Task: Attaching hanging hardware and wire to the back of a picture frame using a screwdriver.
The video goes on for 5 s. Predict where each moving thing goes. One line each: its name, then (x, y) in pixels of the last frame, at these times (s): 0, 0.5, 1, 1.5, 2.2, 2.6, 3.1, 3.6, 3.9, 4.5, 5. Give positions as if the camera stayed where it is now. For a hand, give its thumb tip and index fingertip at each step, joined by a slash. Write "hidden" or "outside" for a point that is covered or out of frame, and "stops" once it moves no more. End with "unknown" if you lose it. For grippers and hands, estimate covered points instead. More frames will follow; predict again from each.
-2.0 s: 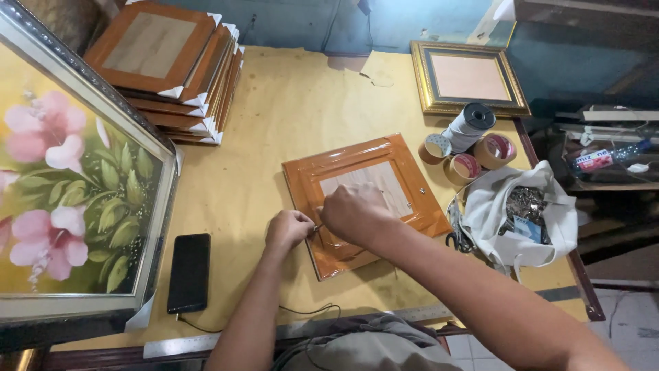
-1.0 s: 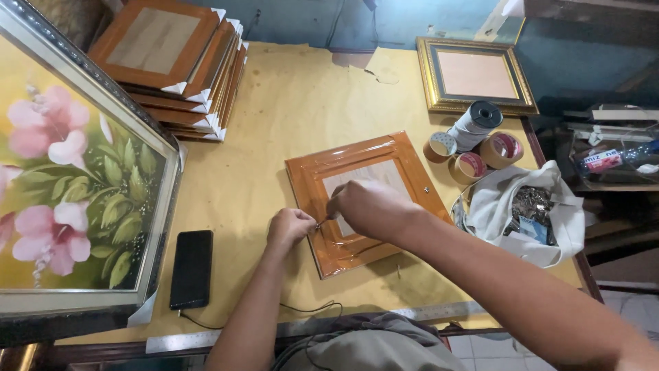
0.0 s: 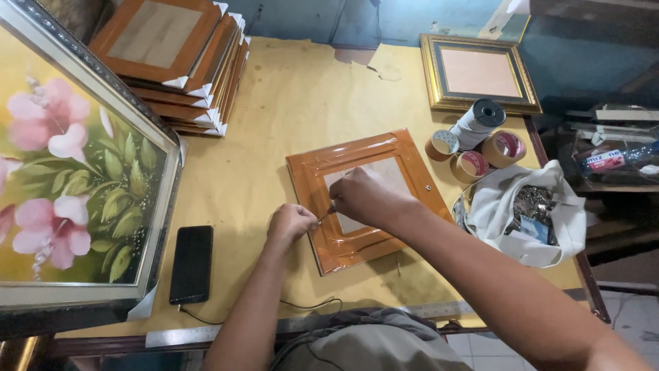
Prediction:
right hand: (338, 204)/(334, 204) (335, 206)/(333, 207) (340, 199)/(334, 208) (329, 208)/(339, 209) (347, 215)/(349, 218) (336, 209)/(340, 216) (354, 205)/(341, 215) (336, 201)/(343, 205) (334, 201)/(339, 205) (332, 201)/(337, 200) (338, 202)/(335, 201)

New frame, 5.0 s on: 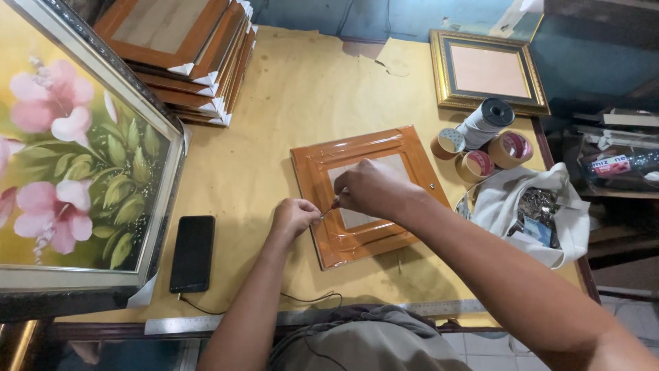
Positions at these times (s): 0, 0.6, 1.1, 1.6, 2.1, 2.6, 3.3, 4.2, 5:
right hand: (343, 197)/(340, 196) (339, 199)/(342, 207) (352, 201)/(343, 211) (363, 203)/(347, 185) (347, 201)/(363, 203) (349, 191)/(357, 201) (369, 202)/(345, 186) (343, 194)/(351, 203) (349, 196)/(358, 198)

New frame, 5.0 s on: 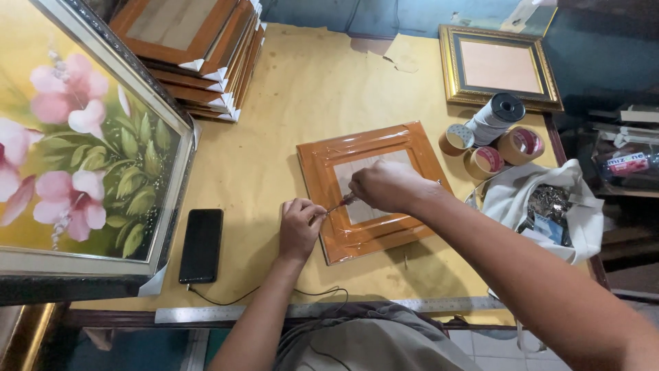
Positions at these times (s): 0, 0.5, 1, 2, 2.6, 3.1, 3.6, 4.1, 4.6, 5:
screwdriver with clear and red handle: (349, 199) (347, 197) (348, 196) (341, 192) (346, 190) (341, 193) (343, 183) (329, 184) (331, 188) (341, 189)
right hand: (353, 188)/(362, 192) (355, 186)/(357, 189) (359, 188)/(356, 184) (339, 186)/(353, 194) (350, 181)/(361, 188) (339, 184)/(341, 193) (358, 172)/(346, 175) (321, 167)/(336, 175) (335, 183)/(334, 192) (338, 178)/(355, 185)

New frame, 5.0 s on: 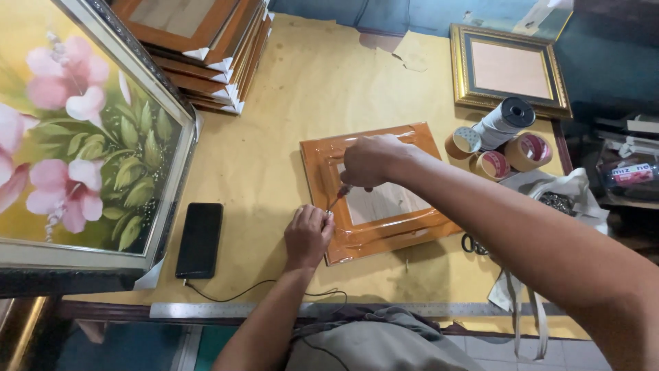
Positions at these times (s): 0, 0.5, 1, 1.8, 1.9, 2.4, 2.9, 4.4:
right hand: (342, 178)/(359, 186) (331, 178)/(351, 187) (331, 186)/(328, 194) (336, 182)/(332, 189) (331, 179)/(335, 182) (343, 181)/(339, 194) (345, 180)/(339, 174) (351, 172)/(338, 174)

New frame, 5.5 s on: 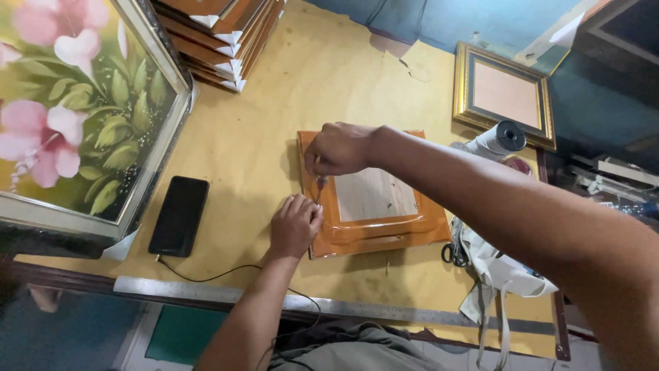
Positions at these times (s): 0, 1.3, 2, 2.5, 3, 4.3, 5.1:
screwdriver with clear and red handle: (321, 180) (332, 179) (333, 180) (329, 184) (337, 177) (325, 176) (329, 179)
left hand: (317, 209)/(312, 213) (320, 211)/(300, 189) (318, 213)/(300, 189) (318, 213)/(302, 183) stops
right hand: (311, 171)/(313, 171) (338, 169)/(337, 166) (330, 175)/(331, 174) (339, 176)/(329, 188) (350, 175)/(332, 169) (320, 171)/(317, 173) (322, 172)/(322, 176)

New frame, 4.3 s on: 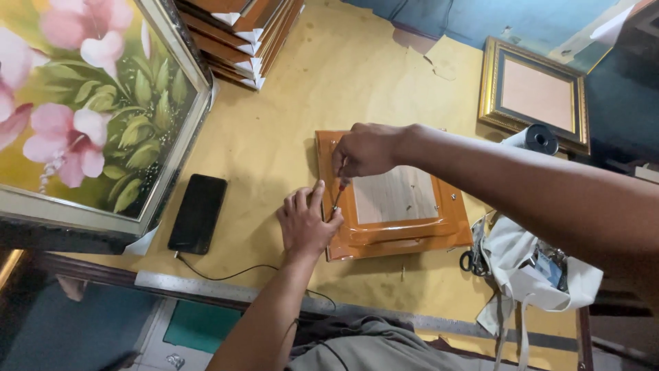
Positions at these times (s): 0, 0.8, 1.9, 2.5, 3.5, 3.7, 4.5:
screwdriver with clear and red handle: (344, 180) (348, 183) (357, 183) (353, 181) (347, 179) (345, 181) (350, 177)
right hand: (340, 175)/(336, 176) (341, 176)/(341, 179) (375, 176)/(359, 178) (356, 171)/(358, 173) (348, 174)/(346, 163) (360, 160)/(350, 176) (364, 155)/(362, 159)

